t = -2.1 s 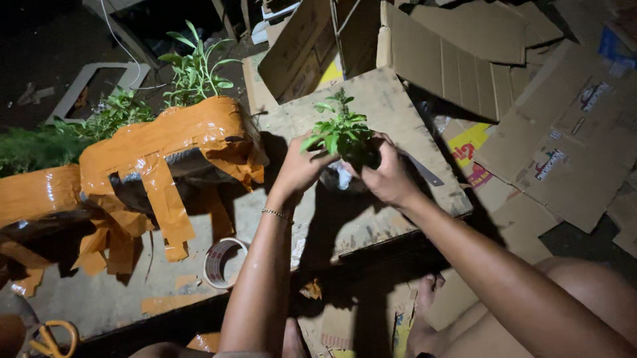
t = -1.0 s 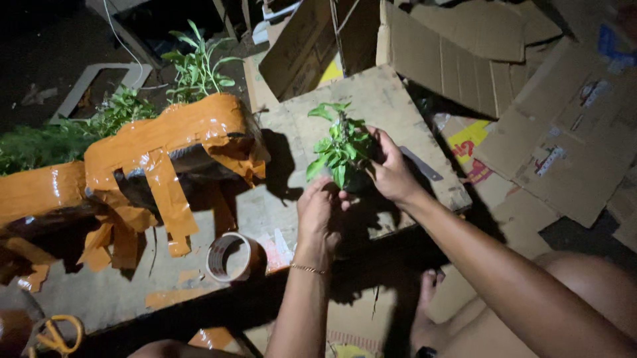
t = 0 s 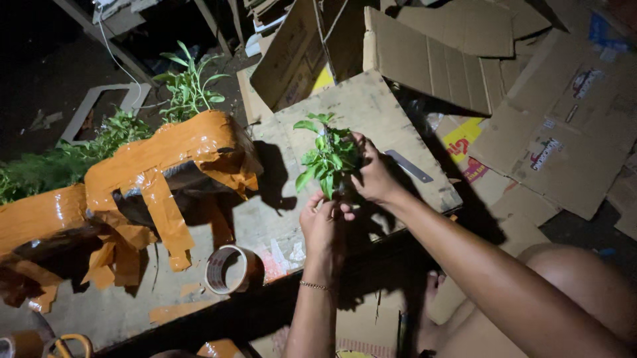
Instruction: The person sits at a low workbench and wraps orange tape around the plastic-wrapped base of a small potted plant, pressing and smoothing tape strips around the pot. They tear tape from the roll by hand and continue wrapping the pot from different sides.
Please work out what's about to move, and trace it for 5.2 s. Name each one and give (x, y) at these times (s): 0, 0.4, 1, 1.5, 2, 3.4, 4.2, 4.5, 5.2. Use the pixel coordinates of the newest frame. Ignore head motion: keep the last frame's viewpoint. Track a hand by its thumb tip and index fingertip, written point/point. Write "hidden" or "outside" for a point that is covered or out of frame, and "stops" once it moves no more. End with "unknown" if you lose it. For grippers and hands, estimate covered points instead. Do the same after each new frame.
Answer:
roll of orange tape: (233, 271) (233, 271) (233, 271) (233, 271) (231, 266) (356, 288) (432, 201) (450, 178) (437, 157)
left hand: (335, 198)/(331, 188) (312, 171)/(310, 154) (315, 166)/(316, 154) (317, 171)/(317, 155) (259, 280)/(238, 268) (327, 265)/(328, 268) (321, 230)/(322, 239) (340, 214)/(336, 219) (342, 197)/(341, 200)
right hand: (340, 166)/(341, 137) (352, 165)/(336, 148) (343, 162)/(344, 125) (370, 174)/(369, 166) (357, 202)/(393, 151) (376, 302)/(368, 280) (386, 213)/(407, 190) (410, 183)/(420, 166) (407, 150)/(407, 145)

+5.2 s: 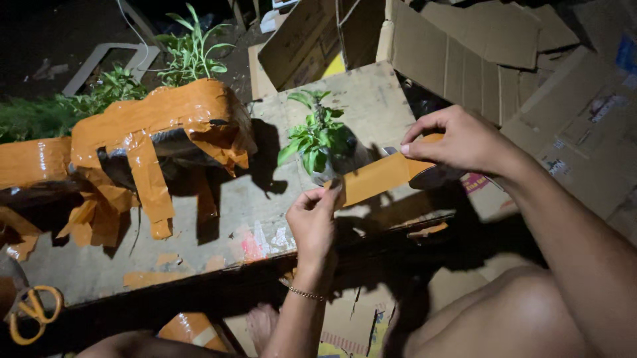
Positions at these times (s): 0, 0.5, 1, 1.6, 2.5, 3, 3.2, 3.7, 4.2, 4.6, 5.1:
small potted plant with plastic-wrapped base: (324, 147) (324, 147) (324, 147) (324, 147) (318, 150) (318, 151) (319, 154) (324, 154) (316, 151) (330, 158) (334, 160)
roll of orange tape: (436, 161) (428, 151) (402, 182) (393, 184) (390, 139) (383, 140) (381, 142) (380, 147) (350, 192) (330, 225) (349, 246)
left hand: (334, 188)/(332, 192) (324, 177)/(327, 187) (297, 174)/(295, 181) (290, 167)/(285, 178) (291, 162)/(292, 173) (291, 165)/(292, 166) (296, 168)/(296, 168) (315, 165)/(310, 167) (311, 173)/(308, 154) (340, 193)/(338, 162) (336, 189)/(285, 153)
right hand: (407, 150)/(408, 145) (399, 141)/(396, 132) (375, 161)/(396, 172) (366, 162)/(387, 174) (362, 135)/(375, 130) (362, 136)/(372, 134) (362, 139)/(371, 138) (367, 147)/(376, 149) (355, 203)/(350, 188) (334, 235)/(334, 216) (353, 232)/(361, 246)

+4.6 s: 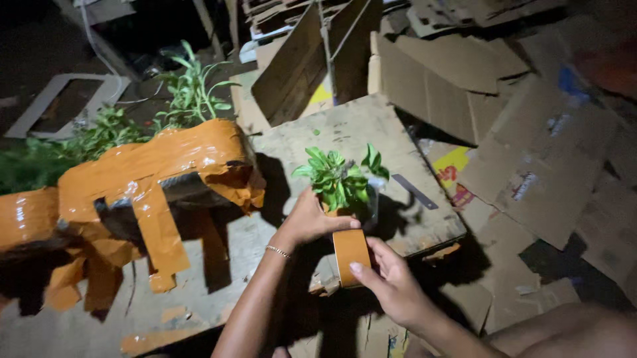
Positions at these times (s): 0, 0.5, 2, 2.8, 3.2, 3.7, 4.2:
small potted plant with plastic-wrapped base: (343, 189) (347, 191) (347, 191) (351, 190) (330, 203) stops
roll of orange tape: (351, 257) (368, 274) (371, 274) (337, 324) (297, 309) (390, 321) (433, 242)
flat dark metal blade: (414, 192) (414, 192) (413, 222) (410, 234) stops
left hand: (356, 223)/(349, 192) (351, 219)/(300, 188) (365, 257)/(359, 242) (340, 293)/(340, 287) (282, 300)/(279, 277) (346, 294)/(356, 295) (363, 240)/(363, 244)
right hand: (355, 266)/(350, 246) (368, 260)/(376, 273) (426, 220)/(439, 192) (324, 214)/(393, 177) (343, 277)/(379, 230) outside/(414, 308) (430, 235)/(438, 243)

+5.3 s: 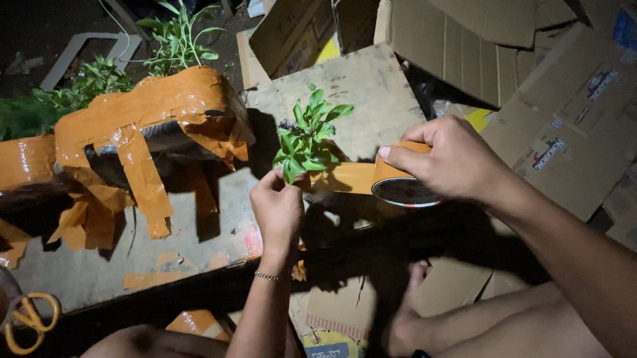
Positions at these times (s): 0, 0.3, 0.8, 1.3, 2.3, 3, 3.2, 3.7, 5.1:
small potted plant with plastic-wrapped base: (311, 153) (311, 153) (311, 153) (311, 153) (311, 153) (326, 154) (327, 154) (327, 154) (336, 156)
roll of orange tape: (408, 176) (394, 169) (382, 168) (376, 167) (370, 184) (345, 235) (347, 234) (353, 234) (354, 237)
left hand: (298, 176)/(302, 176) (287, 174)/(290, 176) (281, 172)/(282, 180) (277, 173)/(279, 178) (278, 179)/(270, 175) (325, 175)/(301, 120) (321, 172)/(272, 115) (341, 221)/(335, 206) (344, 219)/(341, 209)
right hand: (383, 154)/(399, 166) (375, 154)/(384, 159) (366, 158)/(383, 167) (362, 156)/(384, 167) (360, 172)/(370, 185) (337, 219)/(330, 220) (341, 217)/(340, 229) (417, 191)/(412, 178) (337, 187)/(335, 180)

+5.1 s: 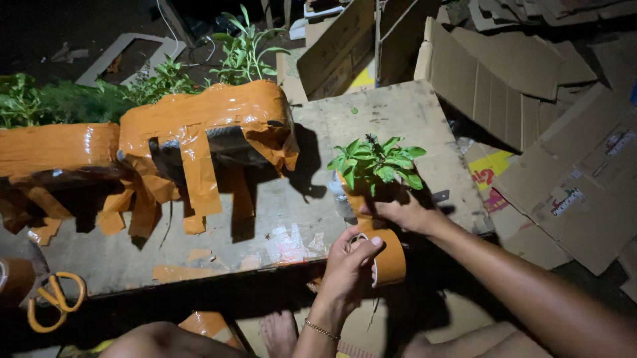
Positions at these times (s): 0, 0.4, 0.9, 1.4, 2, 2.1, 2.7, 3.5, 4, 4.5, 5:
small potted plant with plastic-wrapped base: (371, 179) (375, 188) (376, 157) (377, 157) (375, 158) (370, 167) (358, 182) (352, 180) stops
roll of orange tape: (384, 259) (369, 288) (343, 296) (340, 295) (331, 291) (329, 291) (340, 272) (383, 257) (382, 266) (425, 209) (415, 191)
left hand: (378, 240)/(373, 230) (376, 271)/(377, 261) (338, 279)/(342, 264) (335, 279)/(338, 262) (324, 278)/(326, 262) (323, 275)/(325, 260) (325, 262)/(323, 248) (352, 240)/(358, 248) (357, 264)/(369, 258) (308, 214)/(309, 222) (305, 190)/(297, 204)
right hand: (368, 209)/(364, 201) (368, 211)/(360, 196) (409, 167)/(420, 125) (364, 192)/(393, 154) (351, 199)/(402, 169) (344, 225)/(392, 180) (380, 230)/(394, 200) (429, 273)/(409, 248) (426, 277)/(392, 260) (407, 202)/(415, 193) (401, 186)/(404, 174)

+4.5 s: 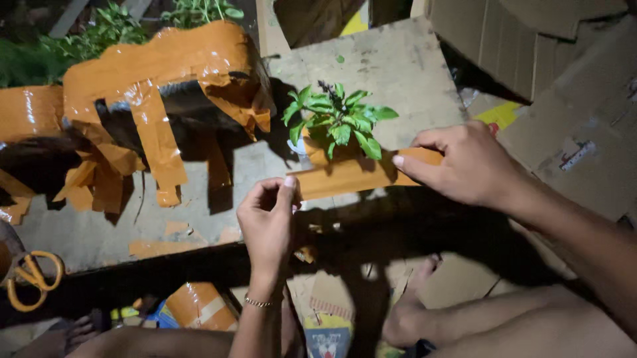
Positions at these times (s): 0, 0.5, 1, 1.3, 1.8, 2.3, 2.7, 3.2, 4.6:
small potted plant with plastic-wrapped base: (332, 137) (332, 137) (332, 137) (332, 137) (339, 141) (337, 134) (342, 129) stops
roll of orange tape: (420, 167) (410, 148) (409, 141) (408, 145) (401, 141) (394, 163) (349, 194) (370, 208) (381, 204)
left hand: (289, 179)/(292, 188) (286, 152)/(278, 168) (277, 139)/(282, 162) (295, 141)/(286, 160) (295, 137)/(293, 131) (338, 161)/(300, 117) (348, 151)/(341, 92) (344, 163)/(305, 103) (374, 197)/(363, 173)
right hand: (400, 161)/(410, 150) (394, 143)/(397, 129) (405, 147)/(396, 132) (406, 149)/(398, 137) (390, 145)/(384, 135) (392, 162)/(385, 161) (351, 218)/(352, 200) (368, 196)/(378, 205) (439, 170)/(418, 151)

